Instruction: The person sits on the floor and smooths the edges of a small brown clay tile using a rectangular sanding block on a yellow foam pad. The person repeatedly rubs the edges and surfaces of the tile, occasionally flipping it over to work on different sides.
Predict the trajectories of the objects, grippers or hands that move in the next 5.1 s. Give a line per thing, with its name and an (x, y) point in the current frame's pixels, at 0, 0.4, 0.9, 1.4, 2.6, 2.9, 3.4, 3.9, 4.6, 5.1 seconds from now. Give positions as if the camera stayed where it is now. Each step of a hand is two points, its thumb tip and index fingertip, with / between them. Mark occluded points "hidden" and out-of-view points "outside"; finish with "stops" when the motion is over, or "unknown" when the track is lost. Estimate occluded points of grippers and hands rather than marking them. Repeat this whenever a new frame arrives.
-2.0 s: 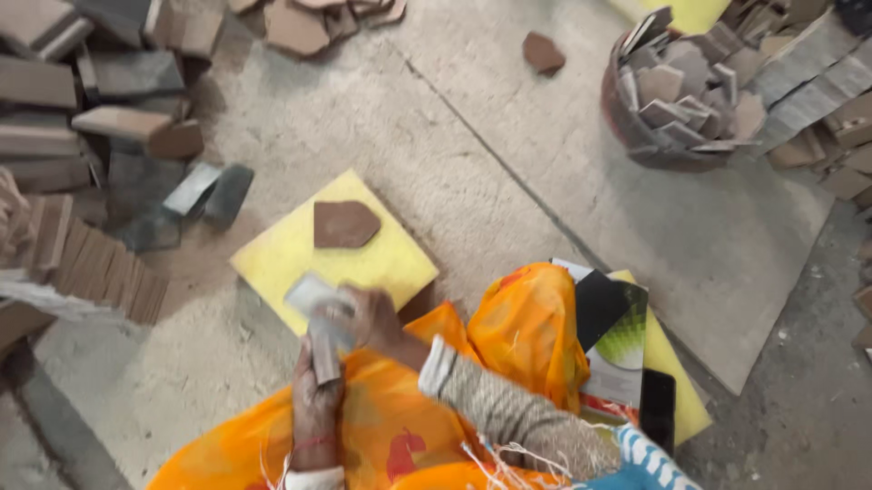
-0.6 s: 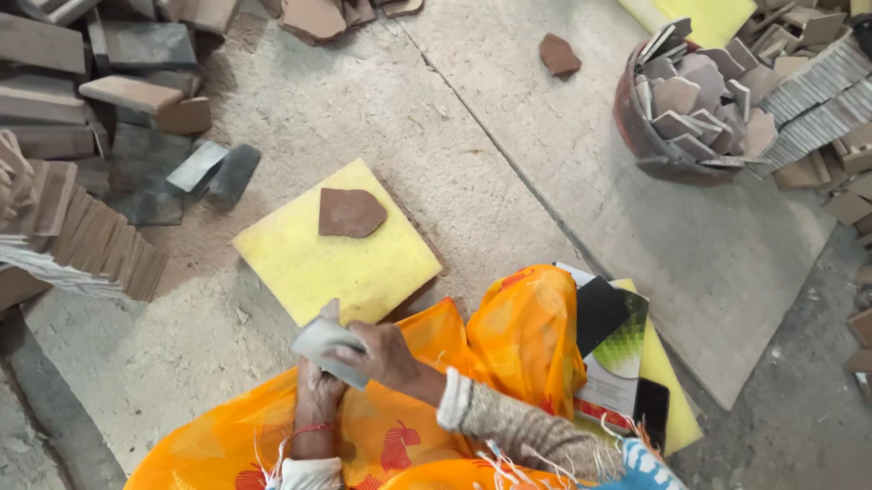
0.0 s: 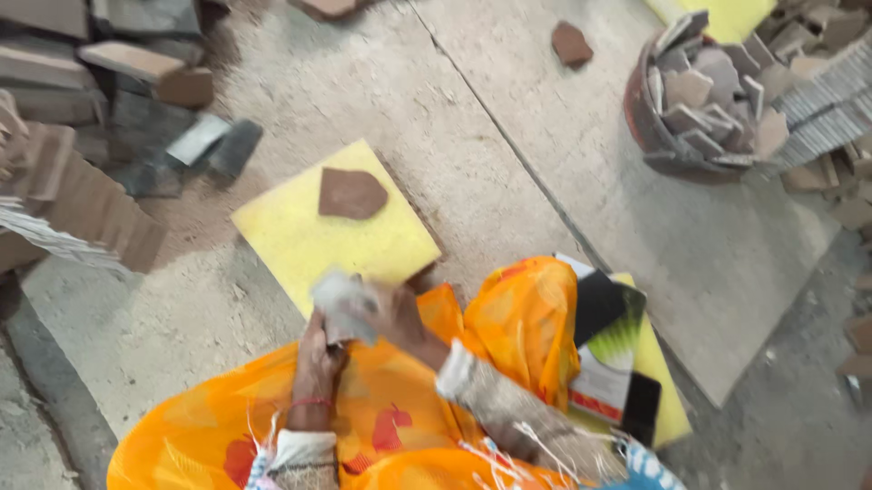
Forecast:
grey rectangular sanding block: (346, 304) (349, 314) (346, 285) (359, 250) (409, 259) (401, 251) (329, 297) (398, 265) (386, 269) (376, 217)
dusty brown clay tile: (339, 331) (341, 332) (337, 317) (349, 304) (328, 291) (331, 285) (332, 273) (221, 246) (92, 209) outside
left hand: (321, 301)/(336, 292) (315, 298)/(331, 290) (327, 297)/(340, 280) (336, 285)/(357, 281) (319, 291)/(334, 281) (320, 290)/(334, 277) (321, 292)/(332, 276) (228, 266)/(226, 254) (98, 191)/(82, 179) (281, 292)/(290, 285)
right hand: (347, 301)/(361, 289) (346, 305)/(373, 299) (344, 283)/(367, 280) (355, 265)/(382, 265) (398, 248)/(402, 249) (393, 251)/(399, 248) (334, 292)/(345, 275) (389, 254)/(395, 259) (377, 259)/(382, 266) (366, 219)/(384, 190)

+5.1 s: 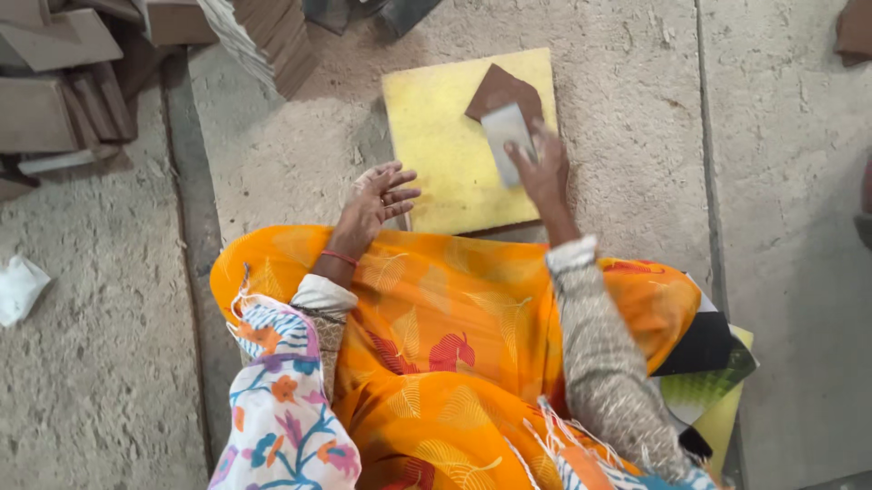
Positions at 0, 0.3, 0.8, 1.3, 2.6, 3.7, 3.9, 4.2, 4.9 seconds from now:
grey rectangular sanding block: (508, 142) (486, 111) (454, 184) (458, 190) (422, 225) (437, 235) (440, 213) (422, 227) (437, 210)
dark brown clay tile: (504, 98) (512, 94) (430, 181) (430, 216) (426, 197) (443, 186) (444, 163) (430, 190) (428, 174)
left hand: (386, 173)/(396, 169) (401, 165)/(407, 162) (395, 159)/(415, 156) (386, 175)/(432, 169) (400, 162)/(437, 160) (430, 163)/(460, 162) (434, 159)/(462, 154) (418, 173)/(444, 160) (411, 168)/(438, 153)
right hand: (498, 139)/(531, 116) (472, 110)/(511, 83) (443, 181)/(452, 179) (466, 219)/(466, 203) (396, 258)/(403, 204) (418, 251)/(434, 199) (428, 180)/(451, 133) (411, 259)/(433, 201) (423, 235)/(443, 183)

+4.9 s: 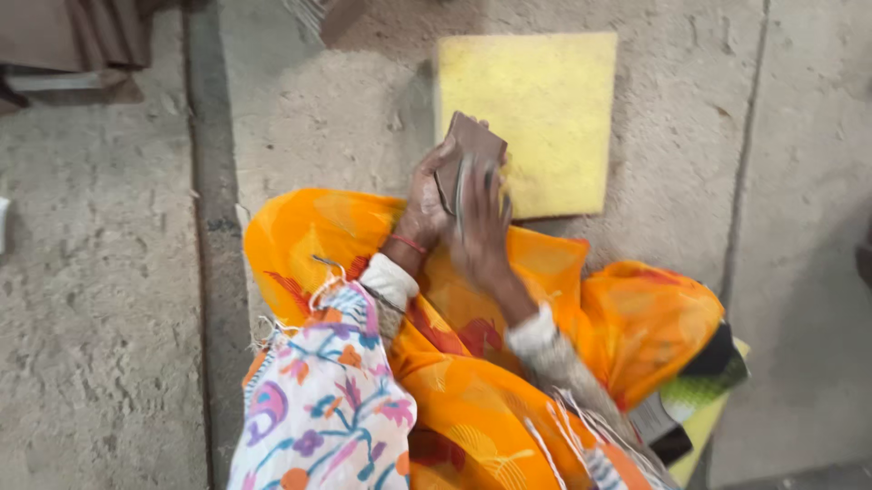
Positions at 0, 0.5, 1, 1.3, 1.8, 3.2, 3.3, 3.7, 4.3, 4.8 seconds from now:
grey rectangular sanding block: (465, 191) (455, 203) (435, 186) (441, 179) (476, 175) (445, 200) (453, 192) (446, 191) (455, 204) (466, 192)
dark brown clay tile: (471, 155) (469, 159) (450, 160) (448, 152) (464, 158) (454, 162) (464, 159) (448, 167) stops
left hand: (447, 143)/(474, 130) (441, 151)/(467, 130) (414, 143)/(451, 131) (423, 139)/(458, 131) (438, 136)/(475, 130) (427, 143)/(463, 129) (436, 139)/(474, 128) (424, 146)/(459, 136) (429, 146)/(467, 142) (433, 145)/(463, 138)
right hand: (447, 214)/(476, 164) (435, 233)/(464, 182) (407, 221)/(448, 169) (432, 168)/(475, 122) (450, 215)/(459, 164) (430, 232)/(436, 191) (438, 225)/(446, 185) (430, 222)/(443, 180) (430, 232)/(449, 191) (441, 223)/(460, 183)

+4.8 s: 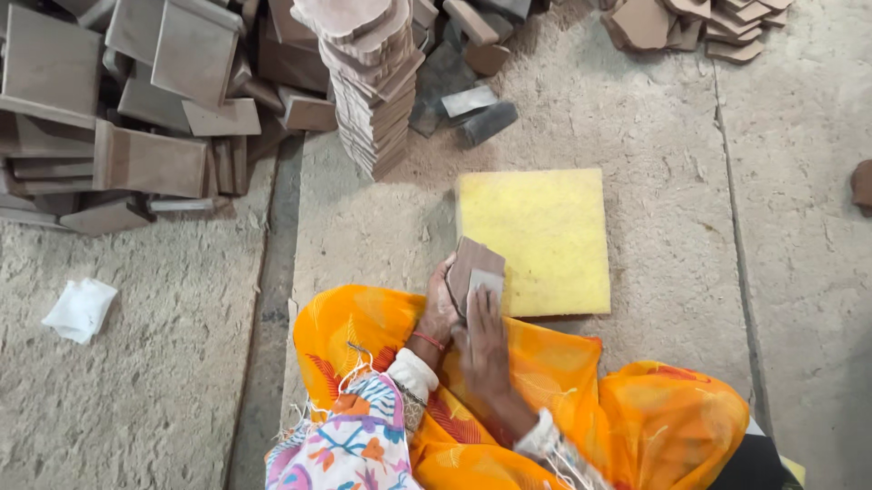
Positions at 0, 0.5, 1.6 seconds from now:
grey rectangular sanding block: (485, 294) (487, 299) (471, 313)
right hand: (462, 322)/(479, 286) (470, 328)/(485, 293) (467, 336)/(468, 303)

